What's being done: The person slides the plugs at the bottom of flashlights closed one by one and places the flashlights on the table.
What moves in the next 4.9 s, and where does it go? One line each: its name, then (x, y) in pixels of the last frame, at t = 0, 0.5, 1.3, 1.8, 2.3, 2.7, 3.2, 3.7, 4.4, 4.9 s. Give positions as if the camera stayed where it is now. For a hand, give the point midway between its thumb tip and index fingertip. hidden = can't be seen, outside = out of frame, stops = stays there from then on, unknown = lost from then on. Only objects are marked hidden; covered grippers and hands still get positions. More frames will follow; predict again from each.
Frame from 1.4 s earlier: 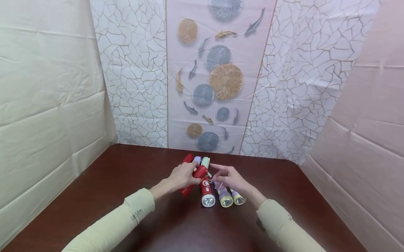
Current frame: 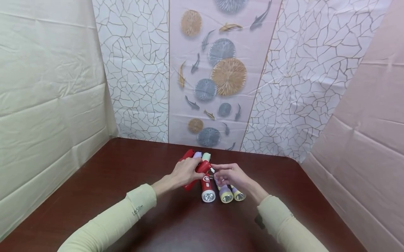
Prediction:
plain red flashlight: (198, 175) (199, 176) (200, 177) (199, 178) (200, 178) (202, 179) (212, 160) (218, 160) (216, 161) (218, 163)
left hand: (208, 169) (209, 170) (210, 172) (210, 173) (210, 173) (212, 174) (221, 153) (225, 151) (222, 155) (224, 160)
right hand: (217, 170) (218, 169) (219, 170) (219, 171) (218, 171) (221, 172) (230, 175) (233, 178) stops

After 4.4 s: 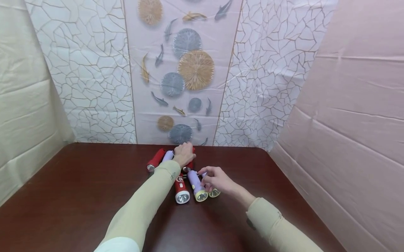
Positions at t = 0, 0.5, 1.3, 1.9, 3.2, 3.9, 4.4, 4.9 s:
red flashlight with white rim and logo: (181, 189) (181, 189) (181, 189) (177, 189) (171, 178) stops
left hand: (195, 152) (197, 157) (190, 161) (185, 181) (182, 173) stops
right hand: (205, 177) (206, 176) (206, 176) (201, 177) (194, 170) stops

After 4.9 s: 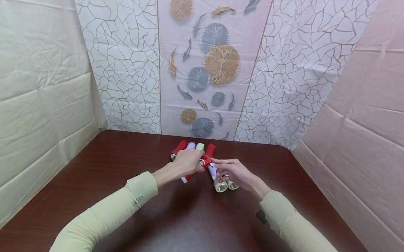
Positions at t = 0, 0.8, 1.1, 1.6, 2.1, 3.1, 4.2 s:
red flashlight with white rim and logo: (196, 169) (198, 169) (198, 169) (199, 169) (200, 169) (223, 144) (223, 153)
left hand: (206, 165) (208, 164) (208, 164) (208, 165) (208, 166) (231, 136) (230, 145)
right hand: (217, 163) (218, 161) (218, 160) (218, 159) (218, 159) (236, 160) (237, 161)

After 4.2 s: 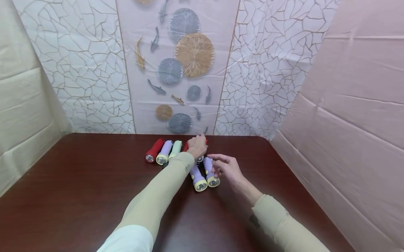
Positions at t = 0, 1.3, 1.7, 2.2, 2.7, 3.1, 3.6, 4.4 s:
purple flashlight with yellow rim: (197, 177) (198, 177) (187, 180) (181, 172) (181, 172) (181, 170) (180, 170) (183, 172)
left hand: (209, 140) (202, 163) (197, 165) (192, 165) (194, 164) (194, 163) (193, 163) (196, 165)
right hand: (215, 158) (217, 163) (216, 165) (208, 163) (207, 163) (205, 164) stops

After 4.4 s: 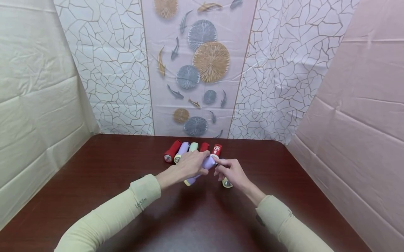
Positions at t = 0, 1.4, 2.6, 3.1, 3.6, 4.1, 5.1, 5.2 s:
purple flashlight with yellow rim: (200, 170) (160, 149) (159, 153) stops
purple flashlight with yellow rim: (225, 175) (225, 175) (225, 175) (225, 174) (224, 174) (219, 167) (208, 167) (207, 167)
left hand: (211, 164) (168, 143) (225, 160) (228, 159) (232, 163) (228, 157) (219, 160) (218, 159)
right hand: (218, 163) (231, 167) (233, 164) (231, 164) (237, 163) (240, 158) (229, 159) (228, 159)

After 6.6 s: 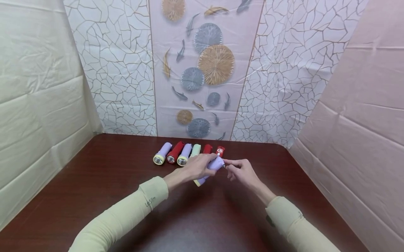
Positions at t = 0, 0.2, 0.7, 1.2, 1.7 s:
purple flashlight with yellow rim: (210, 171) (211, 172) (220, 165) (229, 156) (231, 159)
left hand: (221, 164) (222, 165) (229, 157) (236, 150) (237, 154)
right hand: (228, 163) (229, 163) (236, 159) (246, 162) (248, 167)

